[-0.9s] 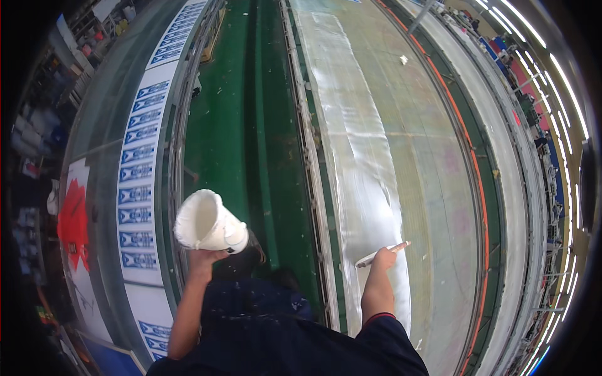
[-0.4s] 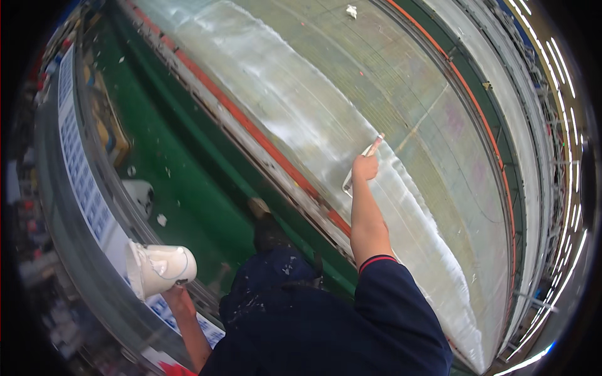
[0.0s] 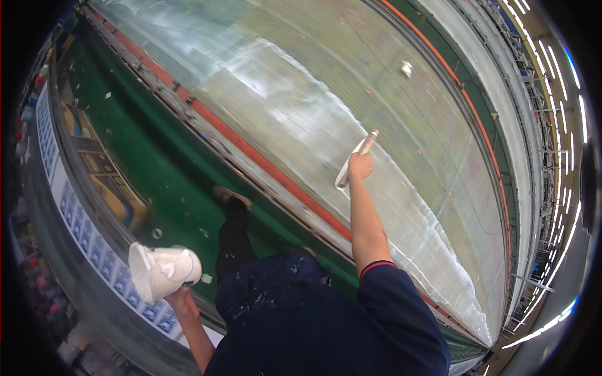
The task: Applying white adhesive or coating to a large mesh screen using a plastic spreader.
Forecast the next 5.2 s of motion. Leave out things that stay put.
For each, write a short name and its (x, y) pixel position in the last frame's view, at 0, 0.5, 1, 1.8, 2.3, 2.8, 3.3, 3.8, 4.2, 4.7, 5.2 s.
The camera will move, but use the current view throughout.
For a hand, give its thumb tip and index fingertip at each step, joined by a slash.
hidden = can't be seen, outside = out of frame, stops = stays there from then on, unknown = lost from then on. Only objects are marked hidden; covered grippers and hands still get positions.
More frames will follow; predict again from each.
white adhesive bucket: (165, 271) (53, 108) hidden hidden hidden hidden hidden hidden hidden (47, 64) (58, 65)
wood-handled squeegee spreader: (357, 160) (244, 61) (156, 10) outside outside outside outside (125, 4) (139, 5) (130, 15) (204, 53)
left hand: (184, 289)/(159, 269) (59, 105)/(54, 111) unknown
right hand: (357, 154)/(361, 159) (245, 56)/(249, 60) (157, 7)/(159, 8) outside outside outside outside (123, 6)/(123, 7) (136, 6)/(141, 3) (128, 17)/(129, 17) (203, 53)/(201, 55)

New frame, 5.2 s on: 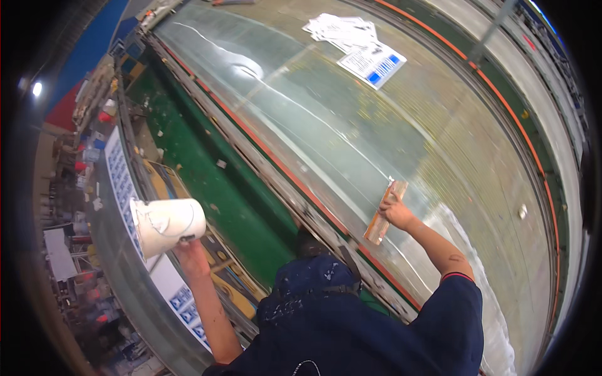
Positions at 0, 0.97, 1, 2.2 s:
white adhesive bucket: (167, 225) outside outside outside
wood-handled squeegee spreader: (386, 212) (476, 332) (477, 333) (492, 366)
left hand: (178, 241)/(169, 225) outside outside outside
right hand: (386, 214)/(382, 212) (476, 334)/(474, 331) (477, 336)/(474, 334) (492, 367)/(490, 366)

